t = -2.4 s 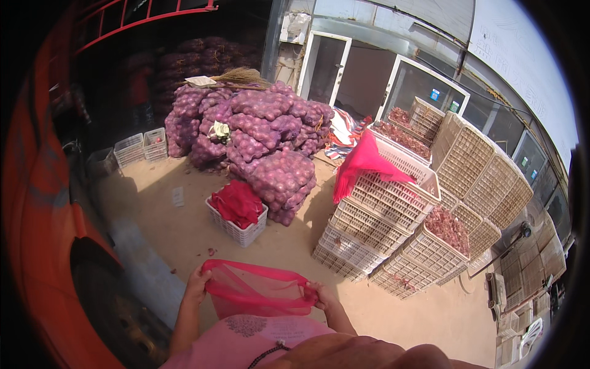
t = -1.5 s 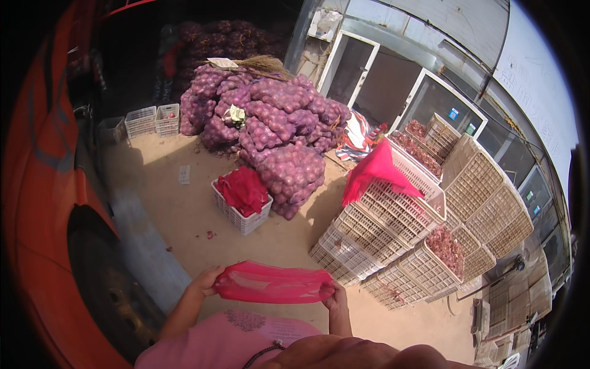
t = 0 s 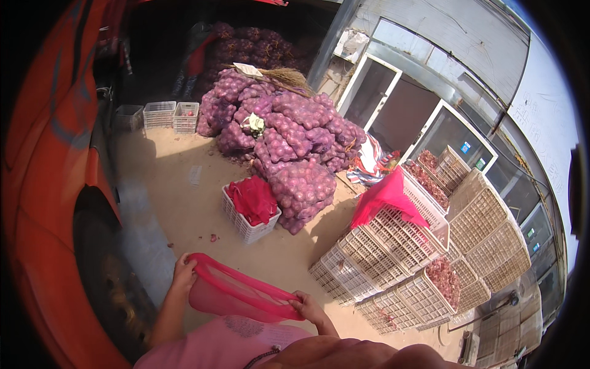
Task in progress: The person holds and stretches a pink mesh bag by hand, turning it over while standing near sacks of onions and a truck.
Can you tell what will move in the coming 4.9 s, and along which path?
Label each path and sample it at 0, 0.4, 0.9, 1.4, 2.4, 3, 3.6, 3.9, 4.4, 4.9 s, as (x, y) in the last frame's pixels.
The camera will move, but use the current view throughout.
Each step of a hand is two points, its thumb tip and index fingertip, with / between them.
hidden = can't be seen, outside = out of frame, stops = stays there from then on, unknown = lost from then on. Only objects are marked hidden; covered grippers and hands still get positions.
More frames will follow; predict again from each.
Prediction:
pink mesh bag: (242, 291) (267, 294) (246, 292) (270, 298) (275, 291) (262, 296) (237, 290) (241, 289) (249, 290) (265, 292)
left hand: (196, 258)/(197, 255) (212, 278)/(222, 280) (195, 266)/(192, 261) (223, 284)/(230, 287) (222, 290)/(219, 283) (216, 282)/(224, 284) (187, 264)/(184, 261) (193, 267)/(194, 262) (191, 260)/(197, 261) (214, 278)/(216, 272)
right hand: (290, 301)/(289, 300) (327, 282)/(321, 275) (293, 303)/(293, 298) (325, 286)/(320, 281) (326, 279)/(323, 275) (323, 275)/(316, 279) (288, 306)/(286, 296) (295, 296)/(291, 291) (306, 294)/(296, 296) (323, 288)/(322, 285)

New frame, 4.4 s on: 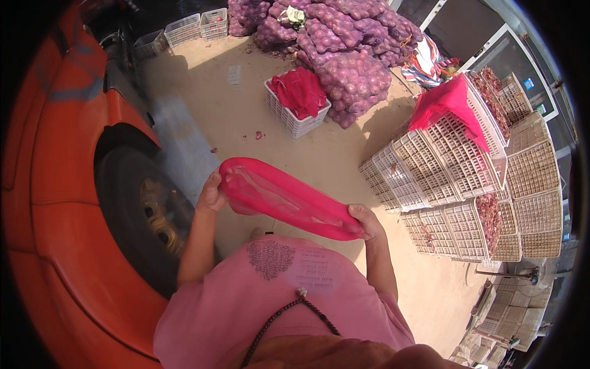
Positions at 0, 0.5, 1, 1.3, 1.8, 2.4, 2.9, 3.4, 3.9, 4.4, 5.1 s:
pink mesh bag: (289, 199) (308, 199) (290, 204) (310, 215) (301, 210) (286, 208) (305, 210) (291, 204) (306, 206) (300, 210) (297, 204)
left hand: (221, 171)/(229, 171) (250, 187)/(252, 180) (229, 170)/(239, 169) (247, 194)/(259, 204) (224, 179)/(236, 195) (223, 174)/(228, 171) (241, 184)/(253, 191) (232, 175)/(235, 171) (228, 179)/(243, 185) (248, 187)/(252, 186) (238, 180)/(237, 174)
right hand: (353, 206)/(342, 207) (373, 198)/(372, 194) (343, 218)/(340, 212) (375, 202)/(370, 199) (365, 202)/(362, 200) (338, 229)/(335, 224) (373, 197)/(366, 193) (349, 212)/(348, 209) (375, 206)/(364, 200) (360, 211)/(359, 204) (354, 213)/(353, 205)

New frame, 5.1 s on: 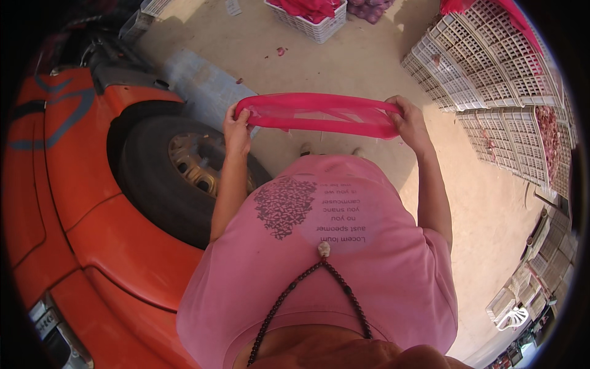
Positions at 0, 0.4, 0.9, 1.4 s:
pink mesh bag: (318, 114) (362, 109) (356, 113) (364, 113)
left hand: (246, 107)/(244, 101) (294, 122)/(296, 116) (276, 97)/(280, 93) (269, 102)/(286, 103)
right hand: (391, 115)/(387, 105) (427, 91)/(422, 81) (420, 104)/(414, 112) (422, 109)/(416, 113)

